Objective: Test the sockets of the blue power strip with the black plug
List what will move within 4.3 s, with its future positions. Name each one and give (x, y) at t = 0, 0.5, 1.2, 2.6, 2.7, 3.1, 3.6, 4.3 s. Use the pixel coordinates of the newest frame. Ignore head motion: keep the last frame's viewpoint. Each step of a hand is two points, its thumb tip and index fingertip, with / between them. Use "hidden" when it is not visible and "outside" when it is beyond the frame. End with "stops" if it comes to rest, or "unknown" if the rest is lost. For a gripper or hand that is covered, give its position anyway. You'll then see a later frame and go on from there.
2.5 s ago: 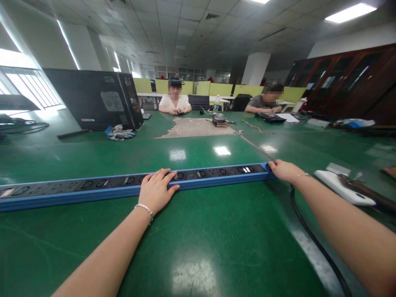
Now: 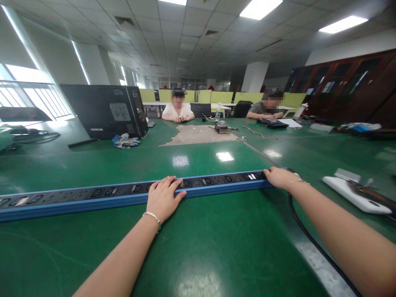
black plug with power cord: (268, 172) (268, 173) hidden (240, 177) (239, 176) (239, 177) (239, 176) (224, 170)

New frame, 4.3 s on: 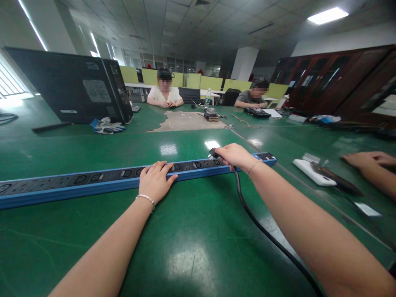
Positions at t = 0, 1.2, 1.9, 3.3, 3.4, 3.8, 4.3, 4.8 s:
black plug with power cord: (215, 153) (189, 165) (188, 165) (188, 165) (188, 164) (188, 165) (185, 153) (152, 162)
left hand: (176, 174)/(173, 164) (176, 175)/(173, 165) (182, 164)/(175, 164) (191, 162)/(185, 172) (191, 161)/(184, 171) (191, 162)/(183, 171) (188, 151)/(181, 159) (159, 158)/(148, 167)
right hand: (216, 149)/(219, 161) (183, 165)/(190, 172) (210, 165)/(207, 159) (199, 169)/(197, 162) stops

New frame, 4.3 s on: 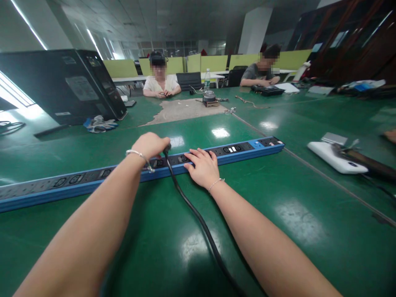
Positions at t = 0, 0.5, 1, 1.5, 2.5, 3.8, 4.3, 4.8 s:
black plug with power cord: (166, 148) (125, 161) (127, 165) (129, 168) (130, 169) (129, 168) (90, 133) hidden
left hand: (170, 145)/(163, 154) (134, 155)/(122, 167) (134, 160)/(125, 171) (138, 163)/(126, 173) (138, 163)/(131, 176) (136, 164)/(131, 173) (93, 131)/(97, 143) unknown

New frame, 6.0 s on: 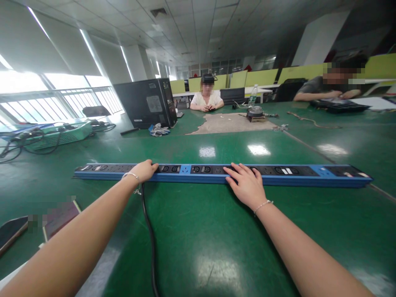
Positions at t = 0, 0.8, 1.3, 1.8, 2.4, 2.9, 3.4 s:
right hand: (228, 177)/(224, 170) outside unknown

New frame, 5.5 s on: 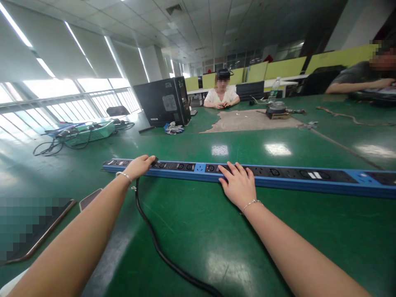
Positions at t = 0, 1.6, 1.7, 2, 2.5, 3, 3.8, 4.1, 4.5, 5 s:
black plug with power cord: (153, 161) (198, 164) (199, 164) (199, 166) (199, 167) stops
left hand: (155, 156)/(152, 165) (204, 164)/(197, 170) (202, 167)/(197, 172) (196, 175)/(198, 174) (205, 160)/(196, 173) (194, 166)/(195, 163) (193, 169)/(196, 163) (196, 171)/(198, 164) stops
right hand: (222, 178)/(220, 168) (221, 178)/(220, 167) (221, 178)/(220, 167) (221, 178)/(220, 167) (228, 182)/(224, 167) (208, 165)/(210, 161) (194, 166)/(195, 169) (196, 165)/(198, 167) (210, 166)/(204, 161) (196, 170)/(199, 163)

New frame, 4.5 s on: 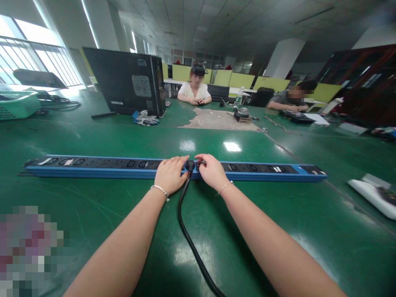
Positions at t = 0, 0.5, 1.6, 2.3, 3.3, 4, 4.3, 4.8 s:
black plug with power cord: (190, 166) (189, 167) (190, 164) (178, 162) (229, 163) (225, 166) stops
right hand: (202, 164)/(194, 159) (187, 168)/(188, 161) (187, 162)/(189, 161) (175, 158)/(177, 156) (224, 159)/(220, 161) (220, 164)/(220, 159) stops

